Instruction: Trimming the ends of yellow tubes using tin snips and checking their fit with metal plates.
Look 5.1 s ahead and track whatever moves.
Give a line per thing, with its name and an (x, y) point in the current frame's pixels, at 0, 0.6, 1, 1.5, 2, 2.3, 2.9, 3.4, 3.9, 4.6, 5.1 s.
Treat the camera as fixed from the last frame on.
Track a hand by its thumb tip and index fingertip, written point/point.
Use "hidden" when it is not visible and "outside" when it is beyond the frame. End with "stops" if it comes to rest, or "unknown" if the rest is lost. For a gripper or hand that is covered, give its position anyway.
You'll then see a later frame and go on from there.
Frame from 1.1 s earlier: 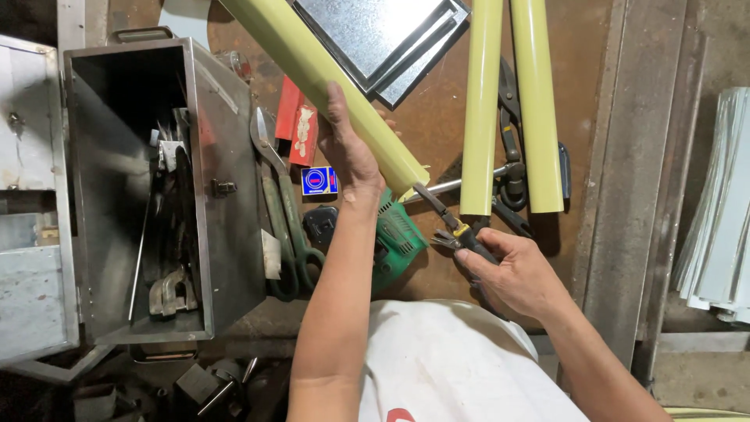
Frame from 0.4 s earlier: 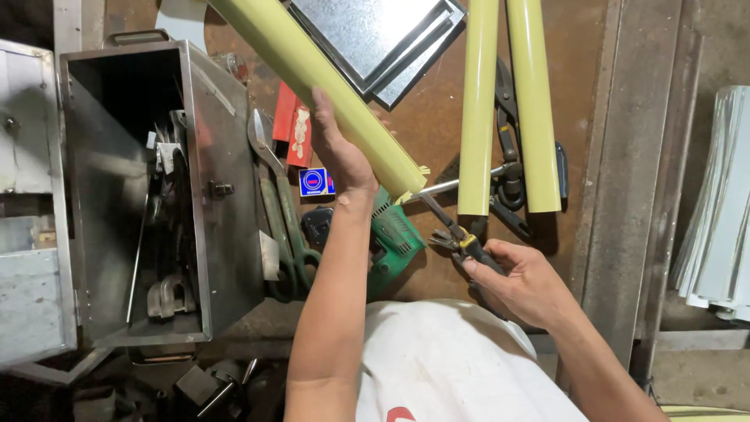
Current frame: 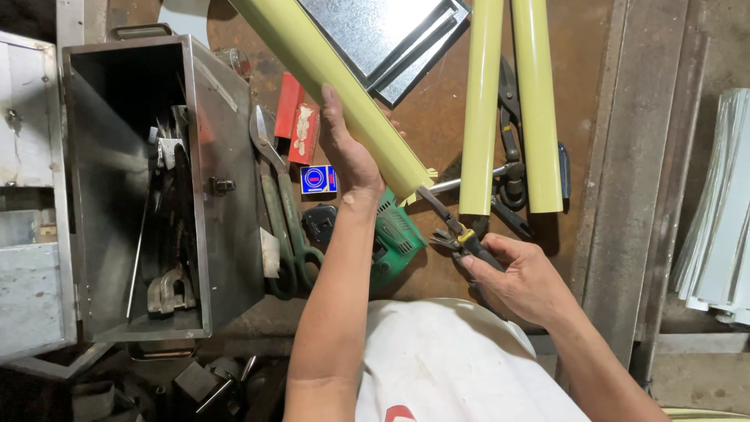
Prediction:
yellow tube with tabbed end: (326, 82) (329, 84) (360, 72) (329, 84) (330, 87) (332, 89) (301, 82) (291, 66) (259, 70) (358, 50) (387, 15)
plain yellow tube: (537, 94) (537, 94) (537, 94) (537, 94) (537, 94) (537, 94) (537, 94) (537, 94) (538, 75) (512, 77) (512, 77)
pliers with black and yellow handles: (463, 234) (464, 235) (459, 233) (462, 242) (461, 243) (463, 244) (472, 268) (478, 272) stops
flat metal bar with blue handle: (564, 162) (564, 162) (564, 162) (564, 162) (564, 162) (564, 162) (564, 162) (564, 162) (555, 137) (545, 110) (523, 155)
left hand: (320, 92)/(367, 102) (321, 91)/(368, 102) (386, 104)/(377, 96) (326, 88)/(363, 99) (323, 92)/(370, 107) (326, 93)/(369, 104) (319, 94)/(334, 105) (298, 77)/(334, 105) (266, 92)/(314, 106) (372, 53)/(394, 74) outside/(431, 0)
right hand: (467, 262)/(463, 260) (468, 262)/(464, 263) (462, 257)/(472, 267) (468, 271)/(470, 277) (463, 269)/(464, 275) (464, 268)/(463, 273) (479, 295)/(485, 289) (486, 209)/(505, 199) (522, 153)/(551, 142) (538, 164)/(554, 158) (500, 234)/(504, 233)

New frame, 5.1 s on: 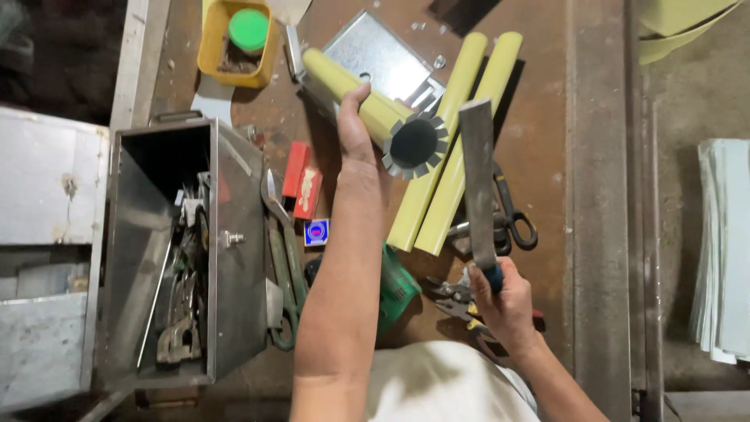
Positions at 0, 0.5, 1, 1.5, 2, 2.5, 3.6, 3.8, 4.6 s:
yellow tube with tabbed end: (363, 103) (364, 98) (365, 102) (356, 97) (376, 95) (367, 100) (361, 90) (363, 100) (257, 91)
flat metal bar with blue handle: (480, 199) (443, 198) (475, 213) (476, 200) (447, 194) (453, 194) (439, 195) (440, 204) (509, 227)
left hand: (365, 81)/(395, 92) (368, 85)/(396, 87) (370, 88)/(400, 100) (361, 90)/(395, 103) (361, 98)/(395, 83) (376, 85)/(400, 93) (372, 78)/(388, 84) (374, 85)/(389, 89) (364, 142)/(329, 135)
right hand: (474, 270)/(480, 269) (459, 264)/(472, 264) (464, 269)/(475, 273) (464, 268)/(476, 273) (458, 266)/(470, 271) (465, 272)/(480, 280) (452, 266)/(471, 276) (453, 271)/(466, 278) (498, 254)/(498, 270)

